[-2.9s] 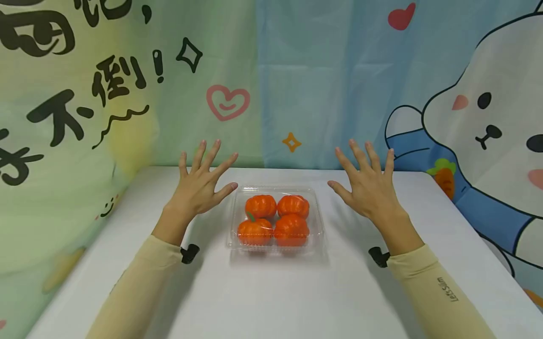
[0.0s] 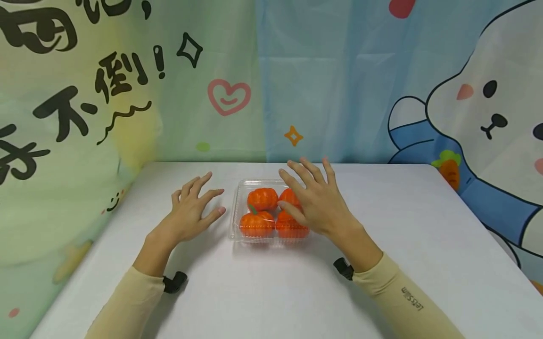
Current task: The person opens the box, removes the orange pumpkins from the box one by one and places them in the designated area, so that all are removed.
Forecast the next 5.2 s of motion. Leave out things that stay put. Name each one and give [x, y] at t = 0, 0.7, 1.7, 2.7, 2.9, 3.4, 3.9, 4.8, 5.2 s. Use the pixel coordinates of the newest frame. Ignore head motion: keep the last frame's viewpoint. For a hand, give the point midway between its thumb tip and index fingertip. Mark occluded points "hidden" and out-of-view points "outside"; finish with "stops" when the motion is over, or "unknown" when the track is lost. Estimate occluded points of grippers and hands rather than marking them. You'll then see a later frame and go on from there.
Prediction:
left hand: [232, 200] [233, 211] [233, 222] [234, 229] stops
right hand: [287, 187] [271, 197] [247, 221] [246, 235] [247, 237] [247, 237] [244, 232] [241, 225] [242, 226]

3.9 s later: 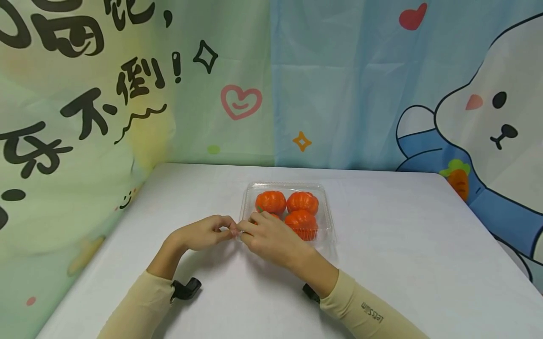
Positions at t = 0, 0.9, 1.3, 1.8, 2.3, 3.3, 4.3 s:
right hand: [253, 233] [251, 226] [251, 227] [252, 227] [253, 219] [270, 216] [301, 218]

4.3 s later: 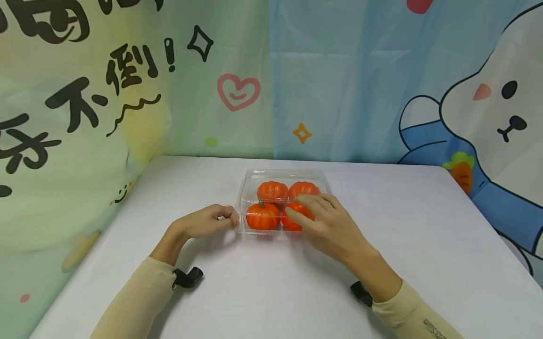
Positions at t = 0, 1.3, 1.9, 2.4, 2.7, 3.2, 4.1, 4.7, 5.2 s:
right hand: [300, 214] [330, 186] [335, 160] [331, 157] [330, 158] [326, 164] [324, 174] [322, 176] [318, 182]

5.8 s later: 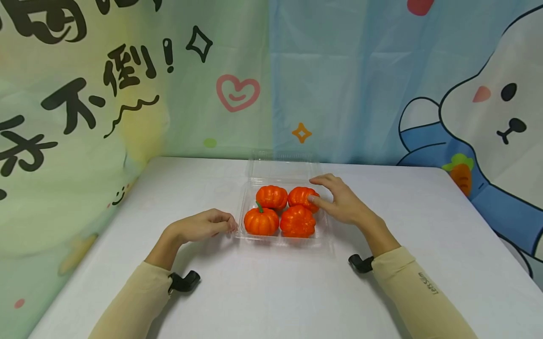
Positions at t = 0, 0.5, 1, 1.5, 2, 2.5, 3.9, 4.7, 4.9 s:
small orange pumpkin: [304, 199] [304, 199] [307, 190] [320, 178] [328, 175] [334, 174] [355, 177] stops
right hand: [315, 190] [313, 195] [318, 185] [329, 171] [334, 172] [339, 176] [362, 176] stops

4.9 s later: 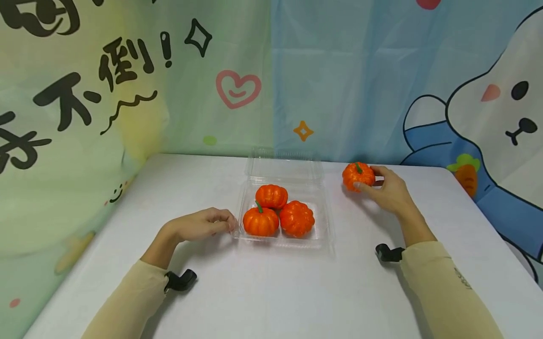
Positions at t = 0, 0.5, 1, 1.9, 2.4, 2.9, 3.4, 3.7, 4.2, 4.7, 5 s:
right hand: [366, 175] [366, 179] [369, 179] [369, 171] [359, 168] [354, 172] [345, 174] [341, 177] [333, 185] [325, 191] [320, 194]

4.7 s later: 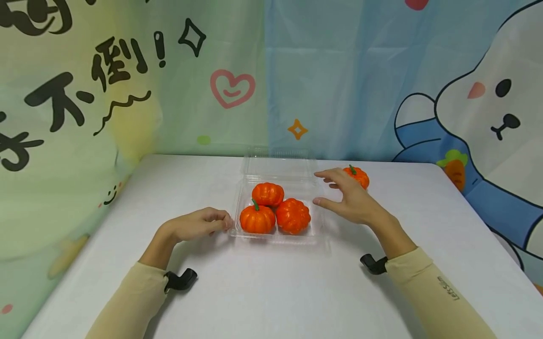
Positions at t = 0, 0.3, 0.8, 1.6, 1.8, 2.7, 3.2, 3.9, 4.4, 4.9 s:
small orange pumpkin: [294, 216] [294, 216] [294, 216] [293, 216] [293, 217] [294, 216] [295, 212] [299, 205] [304, 196] [312, 189]
right hand: [320, 188] [316, 191] [306, 197] [295, 210] [295, 212] [292, 214] [296, 212] [303, 205] [309, 195] [316, 190]

